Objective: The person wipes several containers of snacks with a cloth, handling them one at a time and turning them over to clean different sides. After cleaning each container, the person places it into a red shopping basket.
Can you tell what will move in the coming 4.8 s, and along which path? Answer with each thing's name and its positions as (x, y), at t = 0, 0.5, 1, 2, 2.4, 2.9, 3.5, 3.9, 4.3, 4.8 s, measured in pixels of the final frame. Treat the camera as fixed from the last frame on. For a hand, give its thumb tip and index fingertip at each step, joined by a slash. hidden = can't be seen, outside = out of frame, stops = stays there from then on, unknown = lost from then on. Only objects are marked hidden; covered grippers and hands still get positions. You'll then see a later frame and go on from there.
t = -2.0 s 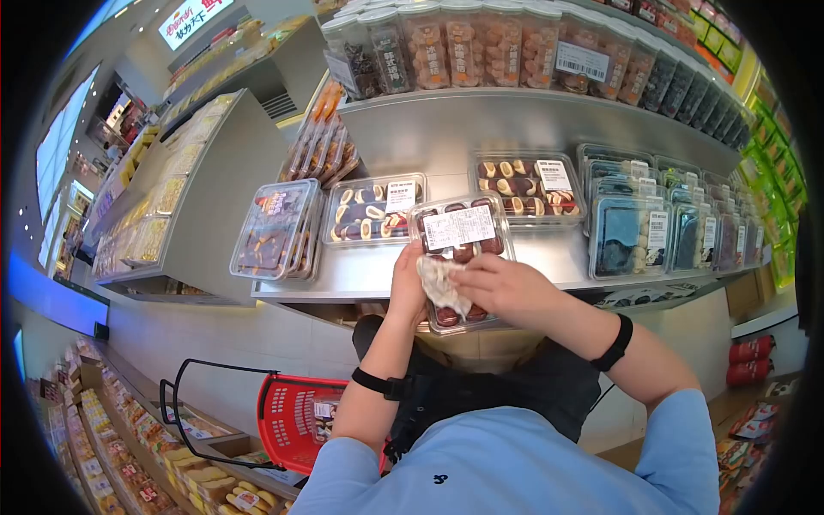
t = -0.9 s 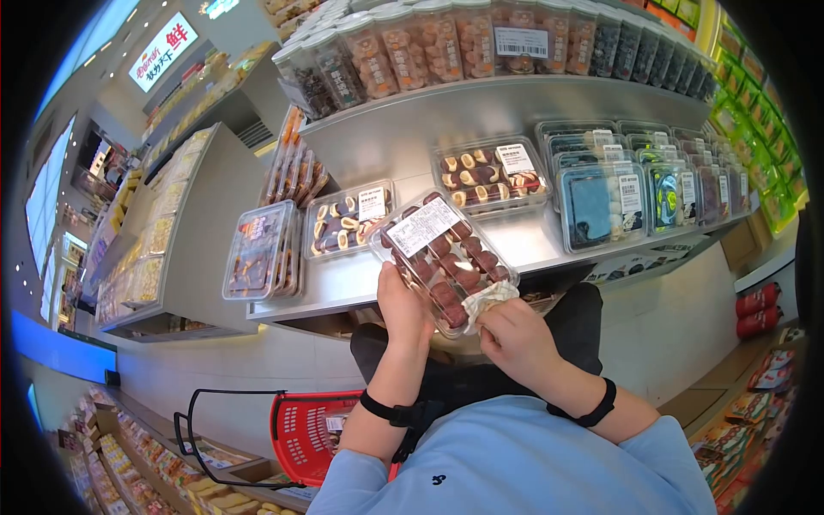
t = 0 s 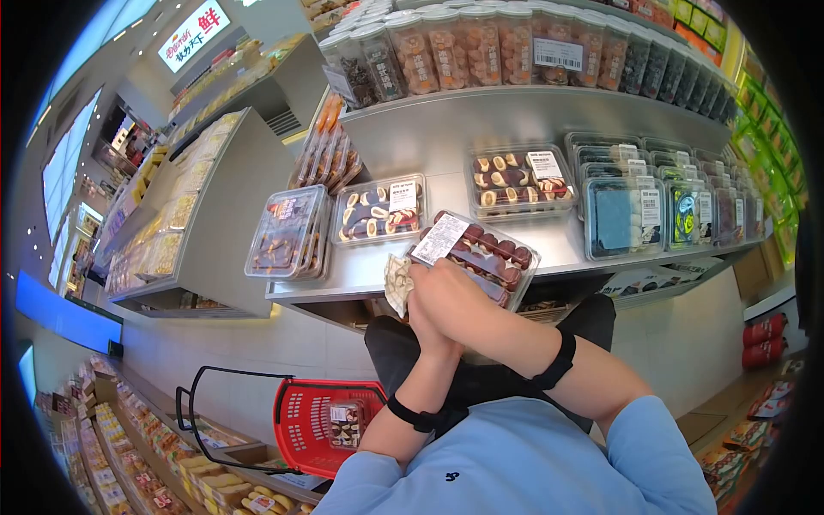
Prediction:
white checked cloth: (398, 282) (496, 323) (403, 277) (465, 273) (493, 280) (543, 327) (555, 333) (543, 337) (528, 321) (489, 232)
clear box of stuffed dates: (472, 264) (470, 271) (473, 255) (419, 254) (399, 250) (469, 169) (510, 173) (520, 167) stops
clear box of stuffed dates: (380, 210) (380, 210) (380, 210) (380, 210) (380, 210) (380, 210) (380, 210) (380, 210) (379, 210) (427, 261)
left hand: (409, 282)/(423, 265) (425, 277)/(429, 262) (443, 287)/(430, 266) (391, 288)/(379, 255) (367, 286)/(358, 258) (509, 193)/(526, 152) (530, 205)/(538, 177) (514, 203)/(504, 174) (412, 240)/(412, 229) (452, 294)/(442, 251)
right hand: (422, 293)/(421, 281) (527, 316)/(517, 308) (428, 283)/(412, 278) (490, 288)/(476, 270) (513, 299)/(499, 285) (559, 342)/(554, 332) (569, 346)/(566, 341) (559, 351)/(555, 343) (543, 332)/(534, 323) (509, 248)/(505, 242)

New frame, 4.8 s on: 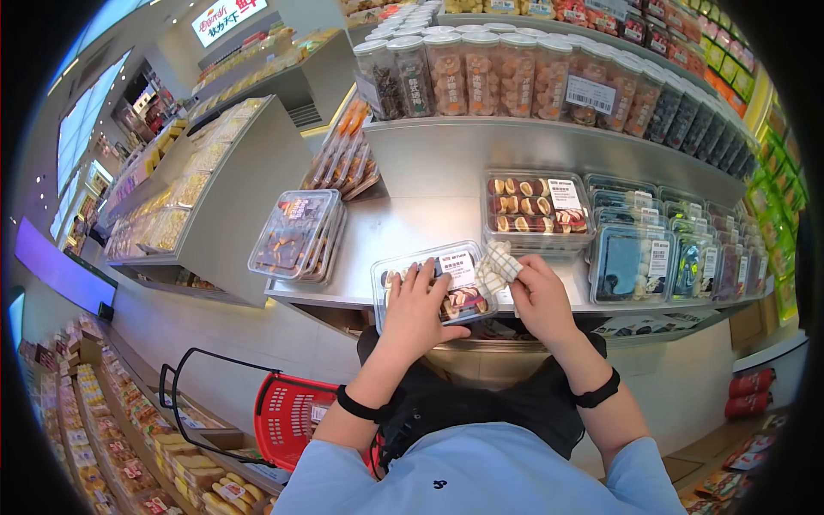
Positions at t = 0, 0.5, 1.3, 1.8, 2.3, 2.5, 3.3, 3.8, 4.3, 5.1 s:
white checked cloth: (497, 267) (422, 252) (376, 259) (452, 263) (462, 310) (417, 319) (375, 308) (355, 311) (382, 259) (515, 267)
clear box of stuffed dates: (431, 286) (409, 287) (407, 296) (416, 289) (418, 287) (418, 285) (394, 282) (393, 280) (396, 290) (388, 251)
left hand: (452, 320)/(448, 277) (417, 329)/(427, 290) (413, 332)/(422, 291) (415, 326)/(424, 286) (417, 327)/(426, 285) (412, 317)/(421, 287) (449, 312)/(453, 287) (452, 319)/(452, 295) (447, 325)/(448, 305) (382, 296)/(360, 271)
right hand: (514, 284)/(510, 278) (441, 268)/(439, 264) (396, 269)/(387, 256) (476, 278)/(471, 272) (481, 319)/(482, 317) (437, 330)/(432, 327) (400, 310)/(390, 315) (381, 314)/(369, 310) (405, 267)/(401, 264) (521, 282)/(512, 267)

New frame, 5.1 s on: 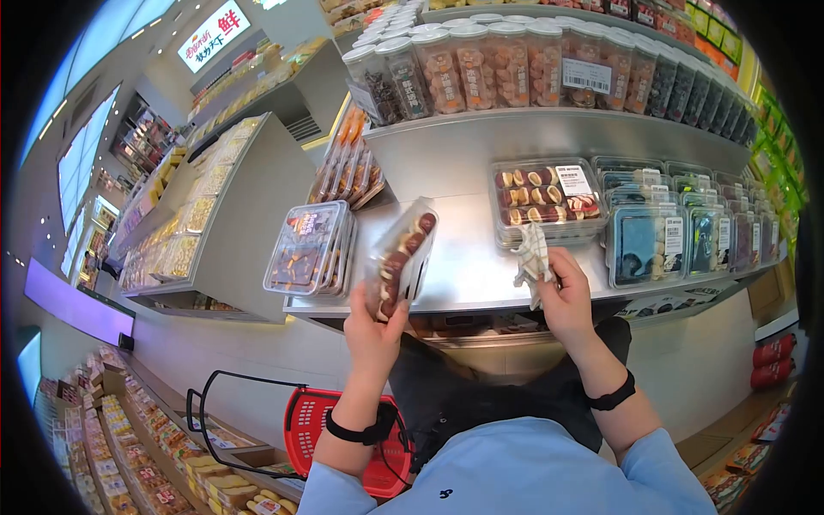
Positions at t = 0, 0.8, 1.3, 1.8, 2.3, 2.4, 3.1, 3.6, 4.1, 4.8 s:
white checked cloth: (532, 261) (421, 226) (419, 239) (469, 280) (423, 326) (448, 324) (542, 326) (577, 324) (569, 259) (551, 284)
clear box of stuffed dates: (546, 194) (546, 194) (546, 194) (546, 194) (546, 194) (546, 194) (546, 194) (546, 194) (545, 213) (538, 190)
clear box of stuffed dates: (402, 259) (444, 270) (447, 269) (439, 266) (444, 261) (444, 262) (517, 159) (568, 179) (548, 184) (541, 209)
clear box of stuffed dates: (548, 224) (548, 224) (548, 224) (548, 224) (548, 224) (548, 224) (548, 224) (548, 224) (546, 227) (537, 175)
clear box of stuffed dates: (551, 238) (551, 238) (551, 238) (551, 238) (551, 238) (551, 238) (551, 238) (551, 238) (544, 241) (534, 163)
left hand: (401, 304)/(376, 281) (406, 260)/(420, 262) (409, 261)/(423, 261) (400, 263)/(414, 264) (404, 262)/(416, 268) (403, 261)/(416, 266) (504, 211)/(488, 197) (581, 219)/(577, 200) (490, 164)/(502, 182) (511, 221)/(486, 173)
right hand: (539, 275)/(529, 261) (424, 249)/(439, 222) (407, 282)/(424, 240) (475, 306)/(485, 277) (437, 341)/(434, 326) (466, 332)/(464, 319) (553, 339)/(544, 325) (590, 313)/(587, 287) (589, 207)/(554, 224) (559, 231)/(542, 233)

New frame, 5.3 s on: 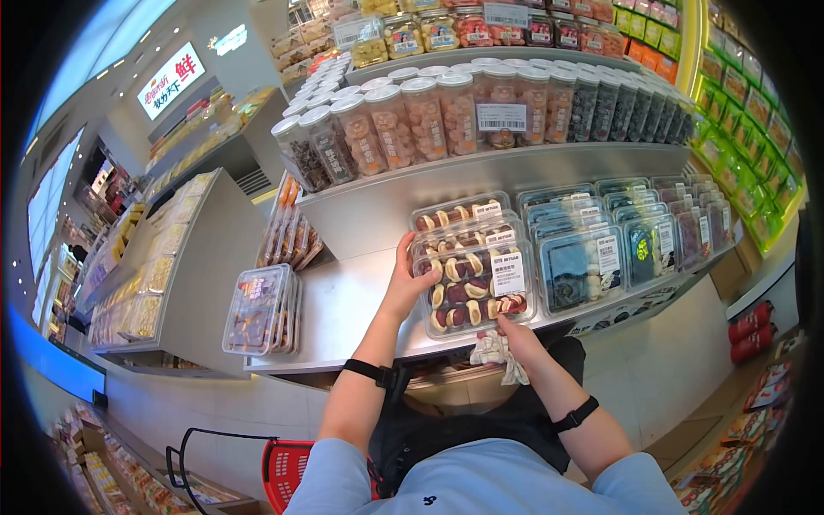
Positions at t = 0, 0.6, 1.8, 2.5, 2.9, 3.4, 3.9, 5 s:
white checked cloth: (497, 354) (498, 360) (507, 363) (504, 366) (517, 372) (523, 385) (523, 385) (515, 373)
clear box of stuffed dates: (478, 285) (480, 296) (486, 292) (482, 291) (483, 291) (485, 292) (484, 292) (489, 302)
left hand: (441, 272)/(415, 233) (428, 245)/(425, 233) (421, 236)/(411, 236) (460, 290)/(416, 259) (470, 322)/(426, 281) (470, 329)/(428, 287) (415, 262)/(438, 258) (427, 257)/(441, 259)
right hand: (500, 314)/(481, 330) (508, 325)/(487, 342) (510, 324)/(499, 344) (507, 325)/(500, 344) (517, 335)/(507, 350) (516, 353)/(510, 362) (518, 355)/(510, 362) (516, 337)/(503, 346)

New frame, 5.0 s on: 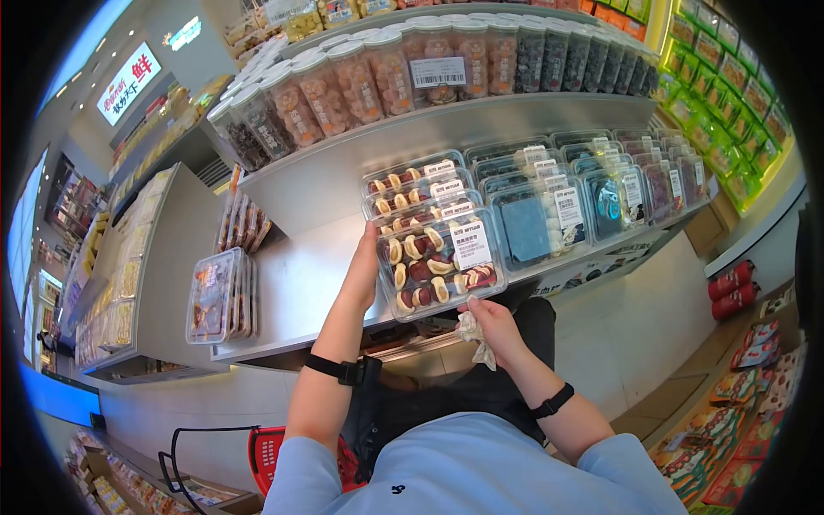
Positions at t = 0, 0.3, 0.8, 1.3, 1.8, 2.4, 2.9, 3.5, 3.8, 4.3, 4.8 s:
white checked cloth: (475, 337) (473, 339) (468, 336) (461, 327) (464, 327) (469, 324) (453, 298) (472, 323) (473, 328) (484, 324) (526, 311)
clear box of stuffed dates: (439, 264) (441, 265) (437, 268) (435, 256) (432, 252) (431, 252) (424, 245) (431, 246) (440, 255) stops
left hand: (368, 223)/(387, 224) (359, 220)/(393, 218) (342, 233)/(365, 231) (402, 262)/(375, 245) (403, 267)/(370, 244) (353, 218)/(352, 222) (352, 202)/(374, 198) (409, 276)/(364, 235) (409, 281)/(371, 241) (413, 273)/(379, 241) (404, 269)/(367, 249)
right hand: (472, 298)/(459, 310) (470, 303)/(457, 314) (473, 298)/(458, 306) (461, 291)/(449, 306) (460, 288)/(450, 306) (459, 288)/(455, 304) (456, 267)/(443, 276) (462, 284)/(454, 298) (475, 288)/(461, 300) (473, 285)/(471, 302) (528, 276)/(526, 285)

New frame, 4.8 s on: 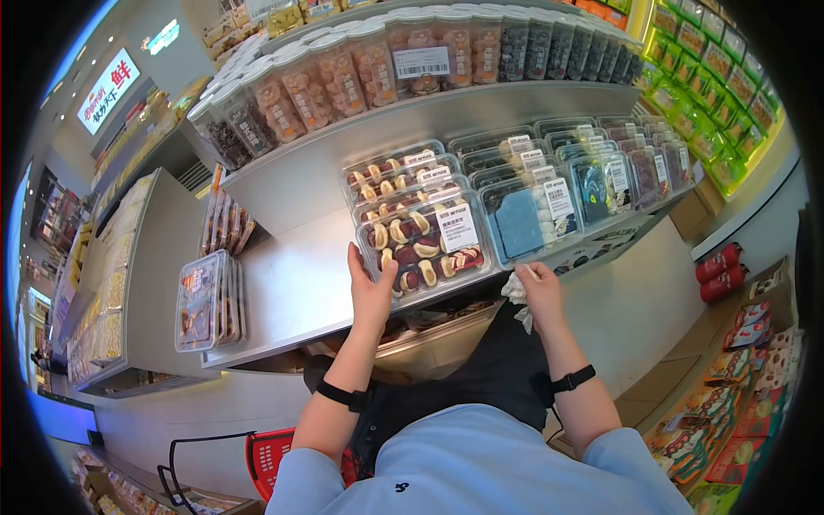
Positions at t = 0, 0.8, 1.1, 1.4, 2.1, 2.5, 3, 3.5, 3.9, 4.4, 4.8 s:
white checked cloth: (518, 299) (488, 318) (524, 295) (494, 325) (416, 383) (413, 388) (414, 391) (413, 384) (421, 384) stops
small clear box of stuffed dates: hidden hidden hidden hidden (316, 466) (316, 466) (315, 464) (329, 462) (324, 463) (340, 461) (336, 457)
left hand: (393, 263)/(354, 244) (405, 282)/(358, 250) (407, 279)/(369, 247) (383, 287)/(342, 263) (316, 487)/(315, 492) (329, 470)/(351, 469) (326, 472)/(333, 464) (341, 474)/(349, 467) (334, 474)/(343, 467) (352, 469)/(359, 466) (318, 455)/(298, 459)
right hand: (518, 264)/(516, 273) (487, 284)/(480, 291) (548, 266)/(537, 264) (493, 295)/(487, 297) (408, 378)/(401, 372) (410, 386)/(410, 378) (415, 400)/(417, 392) (416, 395)/(413, 384) (423, 393)/(419, 383) stops

